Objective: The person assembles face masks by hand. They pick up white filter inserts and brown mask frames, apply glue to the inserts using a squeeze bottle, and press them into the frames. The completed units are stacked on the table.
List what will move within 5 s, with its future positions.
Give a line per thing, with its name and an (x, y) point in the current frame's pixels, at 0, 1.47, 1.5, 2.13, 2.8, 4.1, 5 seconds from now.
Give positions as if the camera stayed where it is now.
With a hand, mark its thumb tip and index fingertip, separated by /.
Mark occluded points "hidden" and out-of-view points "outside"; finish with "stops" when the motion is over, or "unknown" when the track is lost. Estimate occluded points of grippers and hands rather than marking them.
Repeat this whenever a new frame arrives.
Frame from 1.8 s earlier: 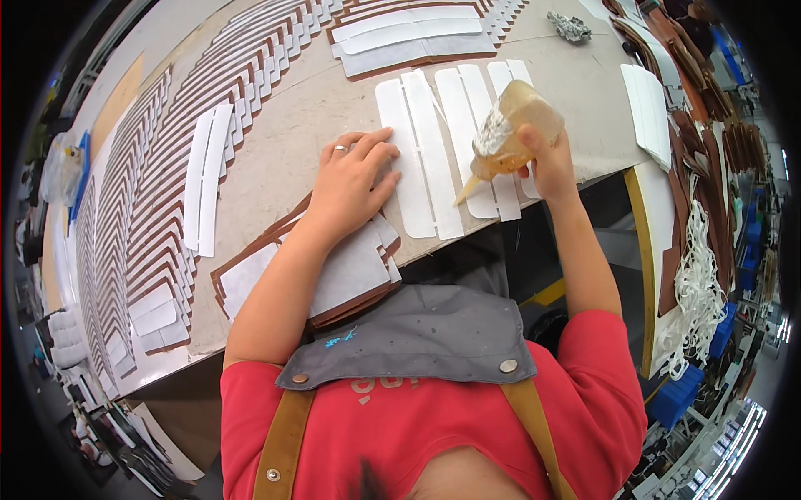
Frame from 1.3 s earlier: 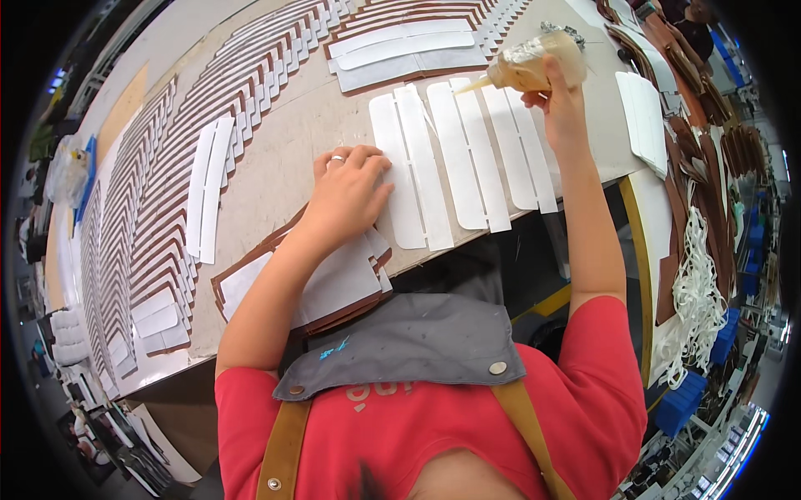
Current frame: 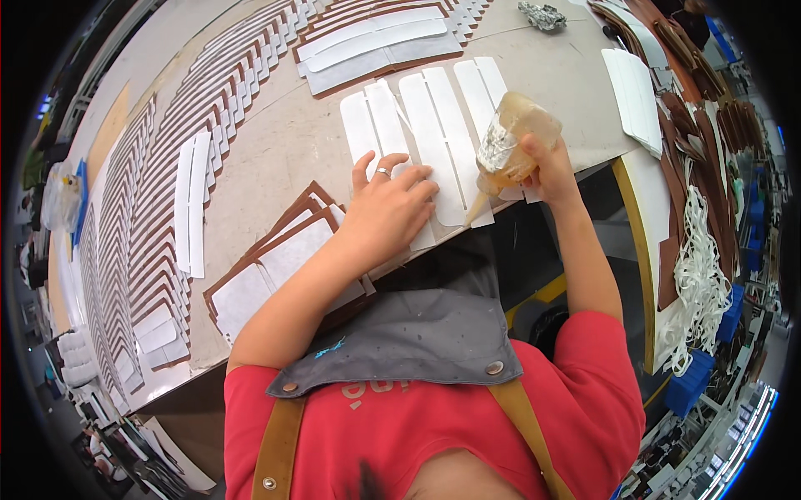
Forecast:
glue squeeze bottle: (513, 144) (524, 150) (525, 154) (520, 31) (513, 40) (543, 33) (556, 87)
left hand: (425, 208)/(430, 193) (419, 200)/(428, 191) (419, 200)/(428, 191) (422, 202)/(428, 193) (424, 203)/(429, 194) (478, 178)/(476, 164) (476, 176)/(476, 165)
right hand: (522, 131)/(513, 123) (515, 172)/(521, 111) (513, 184)/(522, 112) (513, 34)/(523, 21) (515, 32)/(519, 32) (546, 28)/(539, 26) (560, 81)/(557, 75)

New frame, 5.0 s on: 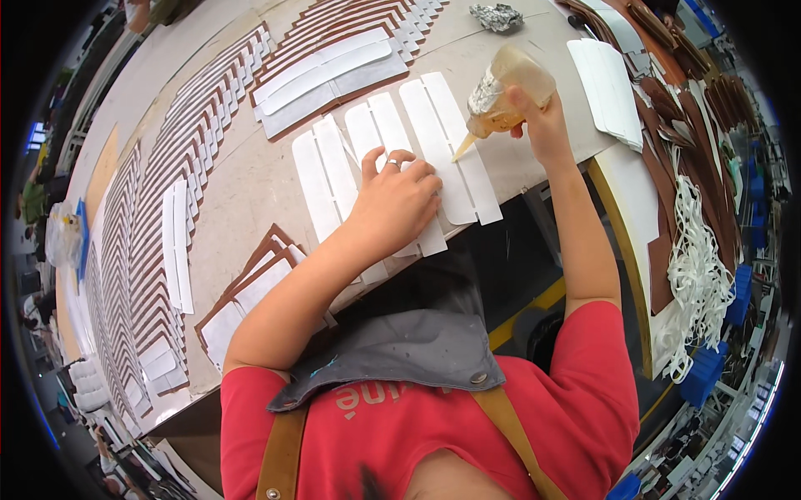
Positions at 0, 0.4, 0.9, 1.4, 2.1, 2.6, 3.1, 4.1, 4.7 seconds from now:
glue squeeze bottle: (507, 94) (525, 135) (484, 30) (509, 85) (535, 170) (509, 39) (498, 36) (561, 145) (549, 117)
left hand: (430, 201)/(431, 189) (433, 202)/(428, 188) (440, 205)/(431, 185) (441, 204)/(432, 184) (438, 201)/(428, 184) (441, 203)/(431, 184) (442, 204)/(431, 187) (438, 201)/(434, 181) (333, 267)/(319, 247)
right hand: (506, 87)/(510, 79) (539, 123)/(526, 112) (479, 29)/(493, 22) (510, 77)/(513, 70) (513, 217)/(534, 133) (495, 46)/(521, 29) (486, 40)/(513, 28) (561, 144)/(567, 125) (544, 99)/(564, 80)

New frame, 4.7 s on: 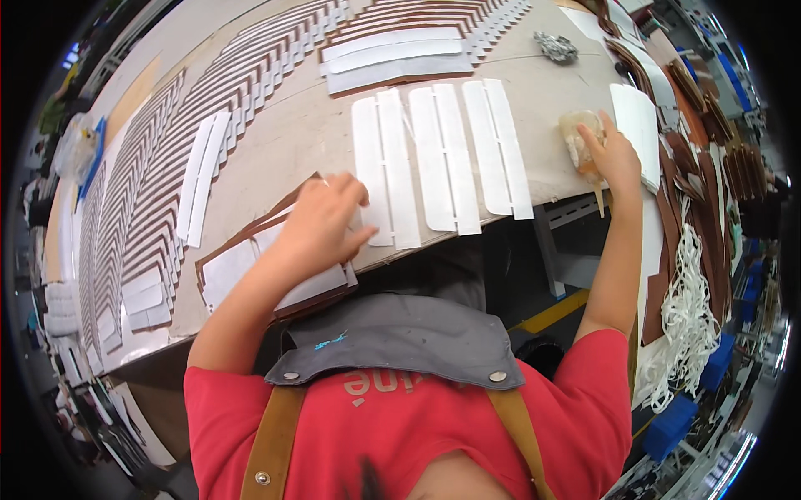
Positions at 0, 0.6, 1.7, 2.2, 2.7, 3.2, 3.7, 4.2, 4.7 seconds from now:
white slotted insert: (386, 167) (391, 163) (277, 263) (275, 265) (277, 264) (270, 263) (269, 263) (273, 259) (276, 262)
brown-edged mask frame: (263, 262) (263, 262) (263, 262) (263, 262) (263, 262) (263, 262) (263, 262) (263, 262) (275, 276)
left hand: (366, 228)/(357, 204) (383, 237)/(383, 233) (230, 310)/(225, 304) (228, 309)/(226, 287) (228, 306)/(226, 281) (221, 304)/(221, 277) (218, 299)/(220, 278) (261, 279)/(260, 267) (268, 281)/(265, 263)
right hand: (582, 126)/(602, 115) (549, 127)/(555, 106) (357, 247)/(351, 219) (352, 251)/(337, 236) (353, 252)/(337, 236) (347, 254)/(328, 234) (344, 254)/(331, 233) (284, 239)/(279, 226) (283, 239)/(277, 239)

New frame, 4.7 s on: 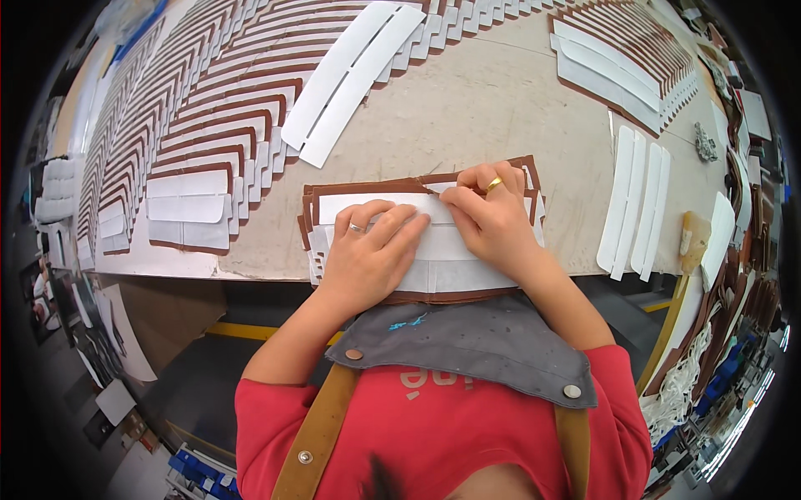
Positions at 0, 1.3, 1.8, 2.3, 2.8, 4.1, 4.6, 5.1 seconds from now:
white slotted insert: (432, 225) (602, 69) (604, 77) (611, 78) (610, 75) (611, 71) (616, 71) (600, 64)
white slotted insert: (623, 201) (623, 201) (623, 201) (617, 213) (614, 213) (684, 262) (698, 268) (658, 163)
brown-edged mask frame: (432, 244) (594, 82) (599, 84) (605, 83) (605, 81) (605, 83) (610, 84) (596, 77)
left hand: (409, 241)/(419, 221) (527, 36)/(514, 5) (551, 68)/(557, 60) (544, 63)/(549, 58) (550, 60)/(553, 52) (550, 62)/(556, 54) (563, 59)/(559, 49) (515, 181)/(506, 166)
right hand: (455, 203)/(453, 202) (653, 92)/(658, 91) (643, 89)/(650, 88) (604, 143)/(614, 146) (606, 138)/(607, 135) (696, 247)/(695, 248) (715, 263)/(716, 261) (700, 205)/(698, 189)

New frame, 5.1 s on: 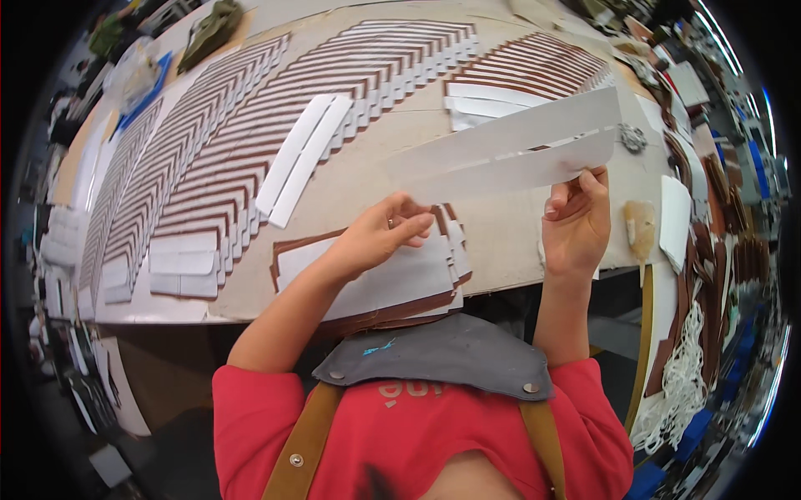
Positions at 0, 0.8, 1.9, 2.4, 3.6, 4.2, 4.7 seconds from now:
white slotted insert: (507, 150) (371, 267) (374, 264) (372, 264) (368, 256) (377, 251) (442, 242)
brown-edged mask frame: (376, 278) (376, 278) (376, 278) (376, 278) (374, 275) (380, 267) (436, 256)
left hand: (427, 214)/(425, 207) (303, 307)/(290, 304) (307, 296)/(304, 274) (300, 294)/(301, 274) (360, 275)/(363, 251) (349, 232)/(347, 221) (416, 213)/(415, 206)
right hand: (588, 173)/(582, 161) (454, 261)/(465, 229) (452, 261)/(443, 243) (450, 262)/(439, 241) (391, 223)/(388, 216) (395, 219)/(396, 217) (496, 228)/(498, 224)

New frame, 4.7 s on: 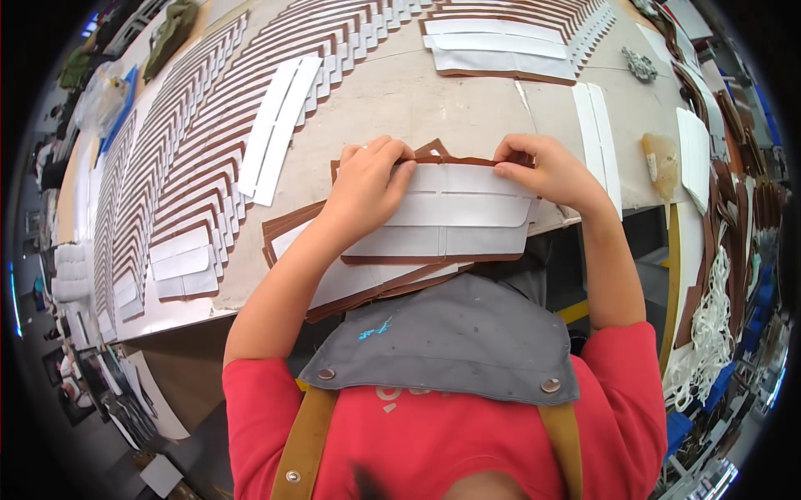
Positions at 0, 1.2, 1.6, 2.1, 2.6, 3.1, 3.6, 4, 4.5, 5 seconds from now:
white slotted insert: (441, 194) (440, 188) (441, 187) (440, 186) (440, 187) (448, 187) (451, 187) (450, 184) (450, 187) (450, 176)
brown-edged mask frame: (438, 210) (441, 206) (440, 205) (442, 206) (441, 205) (446, 207) (448, 205) (446, 204) (446, 204) (446, 191)
left hand: (405, 166)/(404, 158) (453, 217)/(445, 215) (449, 212)/(452, 197) (426, 229)/(418, 182) (416, 221)/(399, 175) (385, 202)/(382, 174) (418, 210)/(421, 192) (401, 167)/(399, 148) (421, 168)/(421, 154) (374, 145)/(357, 105)
right hand: (499, 171)/(502, 167) (468, 143)/(458, 133) (484, 166)/(475, 155) (469, 204)/(449, 177) (445, 208)/(432, 171) (528, 172)/(521, 140) (536, 202)/(522, 181) (483, 165)/(482, 157) (490, 164)/(489, 154) (492, 157)/(493, 153)

